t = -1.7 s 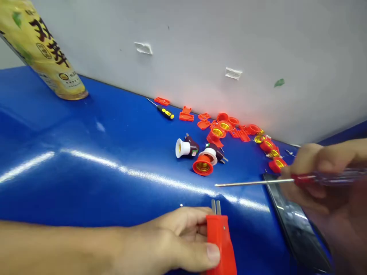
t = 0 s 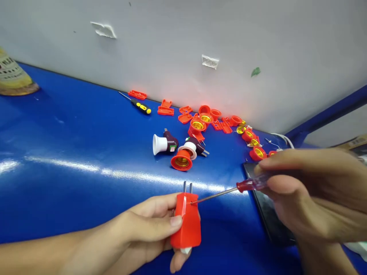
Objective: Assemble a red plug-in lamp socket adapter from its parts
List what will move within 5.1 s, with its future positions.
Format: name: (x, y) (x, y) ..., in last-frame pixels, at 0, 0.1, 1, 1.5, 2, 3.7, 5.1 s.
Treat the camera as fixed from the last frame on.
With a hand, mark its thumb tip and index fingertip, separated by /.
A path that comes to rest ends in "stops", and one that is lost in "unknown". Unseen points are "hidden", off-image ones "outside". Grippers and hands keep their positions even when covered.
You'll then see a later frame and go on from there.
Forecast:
red plug body with two metal prongs: (186, 222) (186, 218) (186, 217) (185, 213) (187, 213) (186, 216) (188, 231)
screwdriver with clear red handle: hidden (238, 181) (236, 178) (237, 183) (239, 188) hidden (230, 162)
left hand: (183, 218)/(195, 231) (182, 214)/(193, 228) (187, 212)/(195, 231) (188, 209)/(190, 228) (189, 210)/(197, 226) (191, 216)/(193, 229) (181, 206)/(180, 186)

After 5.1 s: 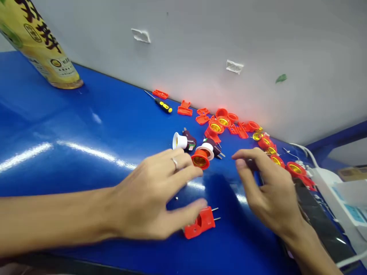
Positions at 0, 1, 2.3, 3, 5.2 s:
screwdriver with clear red handle: (251, 164) hidden (239, 178) (238, 177) (230, 172)
red lamp socket with brass thread: (200, 160) (211, 177) (217, 175) (217, 175) (218, 171)
left hand: (201, 200)/(199, 181) (187, 173)/(187, 183) (204, 222)/(203, 232) (202, 218)/(202, 232) (244, 255)/(252, 231)
right hand: (239, 161)/(233, 160) (220, 174)/(225, 187) (226, 173)/(233, 186) (226, 173)/(232, 186) (224, 168)/(228, 180)

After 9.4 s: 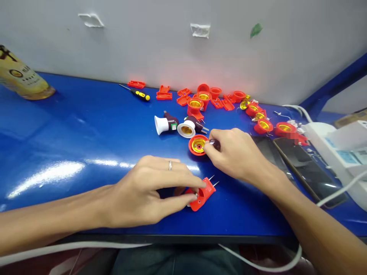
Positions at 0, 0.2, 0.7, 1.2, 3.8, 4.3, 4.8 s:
red plug body with two metal prongs: (201, 195) (202, 195) (202, 193) (200, 196) (177, 204) (177, 204) (184, 175)
screwdriver with clear red handle: (216, 144) (215, 144) (214, 145) (216, 144) hidden (222, 178) (215, 170)
red lamp socket with brass thread: (198, 145) (198, 145) (198, 146) (199, 146) (182, 183) (181, 157) (185, 157)
left hand: (195, 192)/(208, 195) (197, 189)/(215, 192) (195, 189)/(204, 196) (197, 195)/(201, 201) (183, 193)/(188, 159) (183, 162)/(193, 144) (182, 159)/(192, 144)

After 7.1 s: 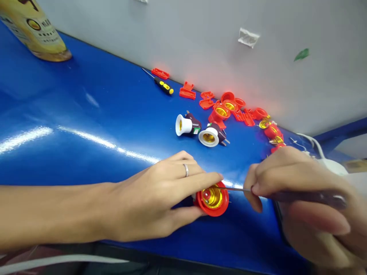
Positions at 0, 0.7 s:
red plug body with two metal prongs: (200, 200) (192, 201)
left hand: (207, 196)/(223, 181) (199, 203)/(217, 194)
right hand: (293, 218)/(264, 198) (287, 227)/(257, 204)

